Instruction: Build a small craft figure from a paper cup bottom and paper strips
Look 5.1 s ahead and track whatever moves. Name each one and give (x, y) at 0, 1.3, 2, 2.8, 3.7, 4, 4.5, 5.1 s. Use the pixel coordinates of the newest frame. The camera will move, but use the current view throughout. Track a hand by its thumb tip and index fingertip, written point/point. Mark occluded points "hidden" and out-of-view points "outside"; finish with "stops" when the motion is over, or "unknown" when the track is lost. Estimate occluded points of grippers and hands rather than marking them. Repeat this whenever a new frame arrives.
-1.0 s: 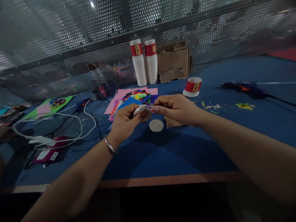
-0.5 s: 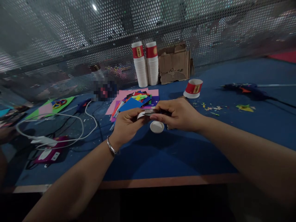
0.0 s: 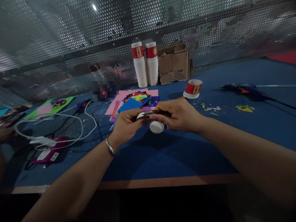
white paper cup bottom: (143, 115) (142, 111) (146, 115) (151, 126) (156, 126) (146, 112) (141, 107) (142, 107)
small dark thread snips: (156, 112) (155, 109) (158, 107) (157, 110) (163, 107) (158, 101) (156, 113) (157, 111)
left hand: (155, 118)/(150, 120) (149, 112)/(140, 110) (155, 116)/(143, 112) (151, 113)/(150, 116) (151, 126)/(157, 114) (152, 122)/(146, 103) (149, 117)/(140, 99) (148, 117)/(143, 99)
right hand: (150, 118)/(160, 118) (147, 116)/(155, 115) (151, 116)/(153, 113) (154, 122)/(156, 120) (154, 118)/(157, 115) (157, 99)/(156, 108) (148, 118)/(158, 120) (150, 114)/(158, 119)

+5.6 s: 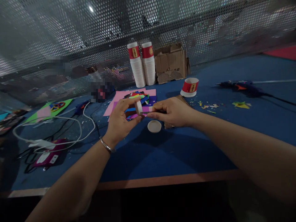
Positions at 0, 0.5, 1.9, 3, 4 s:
white paper cup bottom: (139, 108) (136, 107) (141, 109) (147, 123) (144, 115)
left hand: (145, 118)/(141, 99) (143, 114)/(141, 101) (144, 116)/(147, 103) (154, 120)/(149, 127) (147, 114)/(147, 116)
right hand: (146, 115)/(159, 119) (147, 114)/(158, 119) (147, 114)/(164, 117) (148, 118)/(152, 117) (146, 112)/(154, 115)

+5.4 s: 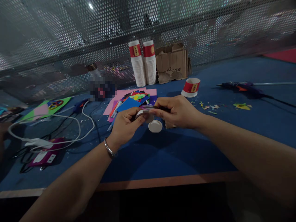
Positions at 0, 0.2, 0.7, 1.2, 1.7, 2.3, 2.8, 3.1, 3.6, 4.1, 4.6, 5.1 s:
white paper cup bottom: (145, 115) (145, 115) (148, 114) (149, 114) (139, 107) (145, 111) (146, 112) (146, 113) (146, 115) stops
small dark thread snips: (155, 108) (155, 99) (157, 106) (157, 104) (156, 108) (157, 110) (157, 111) (156, 111) (156, 112) (158, 97) (155, 102) (156, 104)
left hand: (152, 116)/(148, 118) (150, 113)/(147, 114) (148, 110)/(148, 107) (151, 118)/(149, 105) (150, 114)/(135, 100) (152, 120)/(146, 104) (150, 122)/(149, 104) (150, 122)/(150, 105) (150, 124)/(150, 107) (147, 118)/(148, 108) (138, 115)/(146, 103) (140, 115)/(149, 105)
right hand: (149, 111)/(160, 114) (151, 101)/(161, 108) (148, 113)/(153, 113) (149, 111)/(153, 110) (147, 114)/(153, 111) (148, 116)/(152, 113) (148, 117)/(155, 115) (149, 118)/(155, 116) (149, 119)/(156, 117) (152, 103)/(159, 106) (147, 107)/(153, 110) (147, 111)/(154, 112)

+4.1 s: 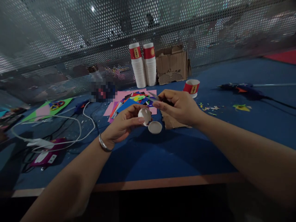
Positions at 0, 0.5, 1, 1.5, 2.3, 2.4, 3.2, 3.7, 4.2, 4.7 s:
white paper cup bottom: (145, 116) (142, 115) (144, 116) (145, 116) (141, 129) (141, 128) (150, 119) (150, 115) (146, 112) (137, 106)
white paper cup bottom: (155, 128) (155, 128) (155, 128) (155, 128) (155, 126) (156, 127) (152, 119) (152, 115) (148, 112) (139, 106)
small dark thread snips: (157, 99) (154, 104) (155, 105) (155, 105) (156, 117) (157, 116) (153, 108) (156, 106) (158, 103) (153, 106)
left hand: (146, 119)/(147, 109) (137, 116)/(145, 104) (139, 116)/(148, 106) (141, 117)/(148, 106) (143, 127)/(146, 124) (143, 127)/(146, 123) (153, 125)/(148, 113) (153, 120)/(148, 111) (151, 121)/(143, 107) (146, 116)/(137, 102)
right hand: (151, 105)/(158, 107) (146, 108)/(152, 111) (146, 113)/(153, 113) (146, 113)/(153, 113) (158, 121)/(160, 122) (159, 121)/(161, 122) (154, 113)/(155, 111) (151, 109)/(157, 107) (151, 107)/(155, 105) (144, 109)/(152, 112)

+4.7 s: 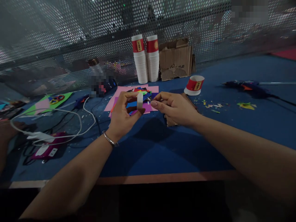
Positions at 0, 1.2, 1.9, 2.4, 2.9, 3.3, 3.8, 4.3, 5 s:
white paper cup bottom: (140, 101) (139, 102) (141, 102) (142, 102) (141, 103) (141, 106) (146, 122) (150, 127) (147, 124)
white paper cup bottom: (141, 101) (141, 102) (143, 102) (144, 102) (143, 103) (142, 106) (147, 122) (150, 128) (147, 125)
small dark thread snips: (156, 101) (155, 108) (156, 104) (156, 103) (157, 103) (158, 103) (155, 110) (158, 112) (158, 106)
left hand: (148, 111)/(139, 97) (141, 110)/(142, 99) (146, 112)/(143, 97) (145, 112)/(145, 98) (144, 110)/(145, 98) (143, 112)/(143, 103) (151, 120)/(149, 121) (159, 123)/(153, 127) (156, 116)/(148, 126)
right hand: (147, 104)/(155, 107) (146, 111)/(157, 115) (148, 107)/(161, 112) (148, 106)/(159, 113) (148, 105)/(158, 113) (148, 107)/(159, 110) (149, 116)/(152, 116) (152, 119)/(154, 120) (146, 114)/(154, 114)

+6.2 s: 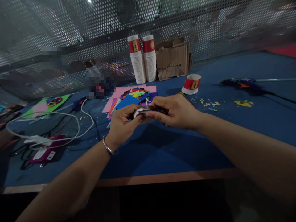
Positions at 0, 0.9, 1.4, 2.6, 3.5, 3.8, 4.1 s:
white paper cup bottom: (142, 114) (143, 116) (147, 131) (145, 129) stops
white paper cup bottom: (143, 115) (144, 118) (147, 132) (145, 131) stops
small dark thread snips: (155, 110) (155, 108) (153, 103) (155, 104) (156, 106) stops
left hand: (147, 114)/(145, 116) (149, 112)/(145, 116) (151, 122)/(151, 122) (149, 114)/(148, 116) (131, 122)/(134, 122) (132, 121)/(132, 122) (128, 115)/(128, 115)
right hand: (146, 115)/(155, 114) (147, 110)/(158, 115) (146, 104)/(158, 112) (144, 105)/(157, 111) (147, 107)/(160, 110) stops

